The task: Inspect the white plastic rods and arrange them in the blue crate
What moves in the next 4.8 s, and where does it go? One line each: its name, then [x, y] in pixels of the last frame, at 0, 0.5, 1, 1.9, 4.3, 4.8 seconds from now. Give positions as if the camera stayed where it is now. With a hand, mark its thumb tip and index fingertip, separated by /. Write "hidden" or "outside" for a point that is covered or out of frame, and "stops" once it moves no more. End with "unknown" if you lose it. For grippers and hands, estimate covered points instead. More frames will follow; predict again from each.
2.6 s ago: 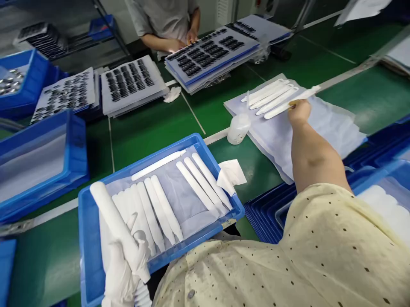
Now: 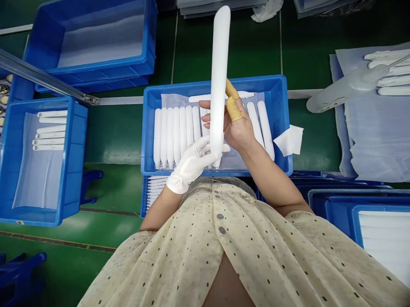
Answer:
white plastic rod: [219, 90] [214, 90] [211, 113] [233, 136] hidden hidden
white plastic rod: [248, 129] [248, 129] [248, 129] [248, 129] [195, 99] [190, 97]
white plastic rod: [256, 128] [256, 128] [256, 128] [256, 128] [213, 98] [208, 99]
left hand: [221, 153]/[223, 138] [217, 147]/[221, 132] [194, 89]/[212, 74] [209, 119]/[215, 118] [222, 101]/[227, 84] [222, 135]/[227, 133]
right hand: [229, 92]/[215, 79] [214, 112]/[212, 91] [222, 138]/[213, 125] [229, 127]/[230, 119] [213, 169]/[205, 163] [234, 138]/[221, 133]

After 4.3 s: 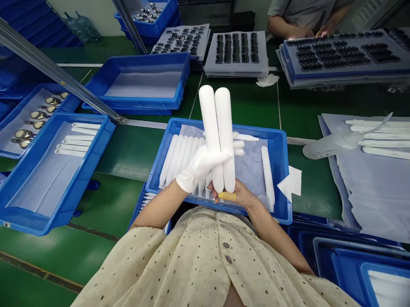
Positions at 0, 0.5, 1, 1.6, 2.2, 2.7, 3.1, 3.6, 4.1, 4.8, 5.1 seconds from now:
white plastic rod: [211, 136] [208, 135] [222, 180] [217, 142] [224, 150] [216, 147] [219, 146] [222, 152] [217, 156] [201, 157] [204, 162]
white plastic rod: [225, 138] [221, 138] [233, 184] [248, 138] [244, 149] [242, 148] [237, 149] [237, 154] [241, 153] [242, 170] [230, 171]
left hand: [234, 145]/[238, 131] [231, 168]/[234, 167] [232, 200]/[237, 187] [227, 172]/[228, 159] [226, 163]/[225, 150] [213, 150]/[227, 148] [218, 156]/[225, 150] [223, 162]/[229, 163] [217, 156]/[235, 154] [199, 142]/[213, 149] [202, 150]/[217, 158]
right hand: [219, 197]/[211, 190] [240, 172]/[228, 165] [214, 146]/[213, 123] [240, 151]/[234, 138] [244, 147]/[233, 139] [245, 142]/[236, 143] [233, 156]/[234, 140] [231, 169]/[234, 151] [240, 169]/[234, 152] [241, 163]/[243, 156] [233, 167]/[234, 159]

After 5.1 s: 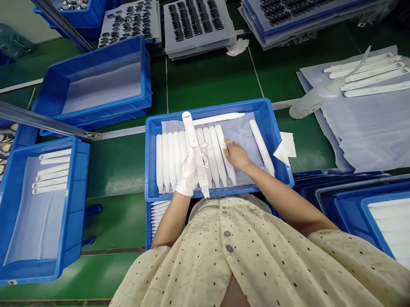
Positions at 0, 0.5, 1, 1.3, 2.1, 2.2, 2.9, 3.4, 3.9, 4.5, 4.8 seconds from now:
white plastic rod: [196, 154] [211, 149] [243, 152] [234, 154] [235, 158] stops
white plastic rod: [261, 148] [261, 148] [261, 148] [261, 148] [261, 148] [261, 148] [243, 141] [227, 139] [235, 157] [225, 133] [234, 135]
white plastic rod: [217, 119] [217, 119] [217, 119] [217, 119] [208, 138] [211, 144] [222, 143] [216, 136] [221, 158] [204, 134] [199, 133]
left hand: [190, 143]/[208, 147] [211, 143]/[220, 143] [236, 147]/[238, 141] [236, 153]/[233, 141] [231, 137]/[235, 136] [235, 140]/[239, 144] [241, 163]/[242, 148] [240, 168]/[240, 164] [235, 187]/[236, 177] [226, 168]/[223, 149] [203, 147]/[209, 137]
right hand: [227, 150]/[226, 141] [218, 155]/[212, 147] [237, 155]/[240, 142] [237, 149]/[233, 147] [230, 147]/[232, 141] [242, 145]/[241, 141] [236, 127]/[242, 106] [229, 126]/[229, 112] [201, 137]/[201, 131] [226, 140]/[218, 132] [234, 133]/[219, 128]

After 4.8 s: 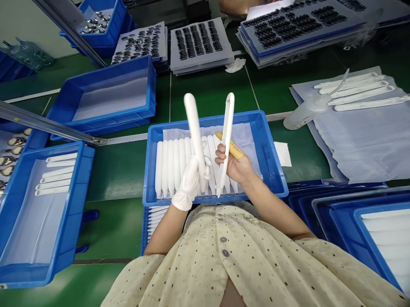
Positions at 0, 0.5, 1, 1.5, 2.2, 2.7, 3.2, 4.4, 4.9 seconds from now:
white plastic rod: [225, 143] [222, 145] [221, 141] [222, 142] [248, 82] [245, 118] [235, 161] [231, 158] [231, 158]
white plastic rod: [196, 141] [203, 145] [202, 143] [204, 147] [219, 151] [218, 153] [205, 160] [221, 178] [226, 171]
white wiping cloth: [283, 154] [283, 154] [283, 154] [283, 154] [283, 154] [283, 154] [283, 154] [232, 151] [247, 153]
left hand: [198, 154]/[204, 145] [205, 154]/[211, 149] [203, 153]/[207, 146] [210, 161]/[220, 149] [219, 166]/[219, 152] [217, 169]/[218, 157] [210, 160]/[215, 159] [237, 183]/[232, 176] [225, 182]/[228, 172]
right hand: [227, 141]/[214, 137] [222, 140]/[217, 138] [221, 143]/[216, 135] [219, 160]/[215, 144] [224, 130]/[245, 97] [245, 117]/[244, 109] [235, 152]/[234, 142] [238, 142]/[234, 138] [237, 151]/[233, 141]

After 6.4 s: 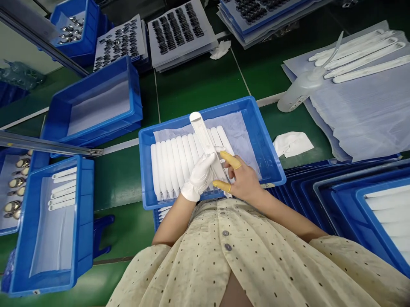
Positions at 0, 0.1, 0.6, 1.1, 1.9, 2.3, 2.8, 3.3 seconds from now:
white plastic rod: [209, 152] [210, 149] [239, 152] [233, 153] [215, 148] stops
blue crate of white rods: [209, 153] [209, 153] [209, 153] [209, 153] [183, 155] [183, 156] [182, 152] [174, 154]
left hand: [218, 151]/[223, 150] [218, 149]/[226, 145] [235, 176]/[234, 158] unknown
right hand: [213, 177]/[216, 155] [216, 173]/[218, 153] [240, 153]/[241, 142] [237, 153]/[241, 142] [247, 140]/[252, 129] [245, 137]/[252, 128] [240, 126]/[245, 114] [109, 95]/[129, 95]

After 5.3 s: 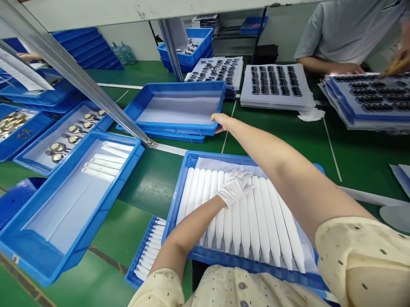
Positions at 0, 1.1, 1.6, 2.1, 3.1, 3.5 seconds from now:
empty blue crate with liner: [176, 106] [192, 80] [200, 87] [208, 101] [252, 175] [252, 175]
pair of white plastic rods: hidden hidden hidden [169, 189] [284, 203] [306, 200]
right hand: [210, 119]/[211, 118] [254, 103]/[256, 103] [241, 110]/[242, 109] unknown

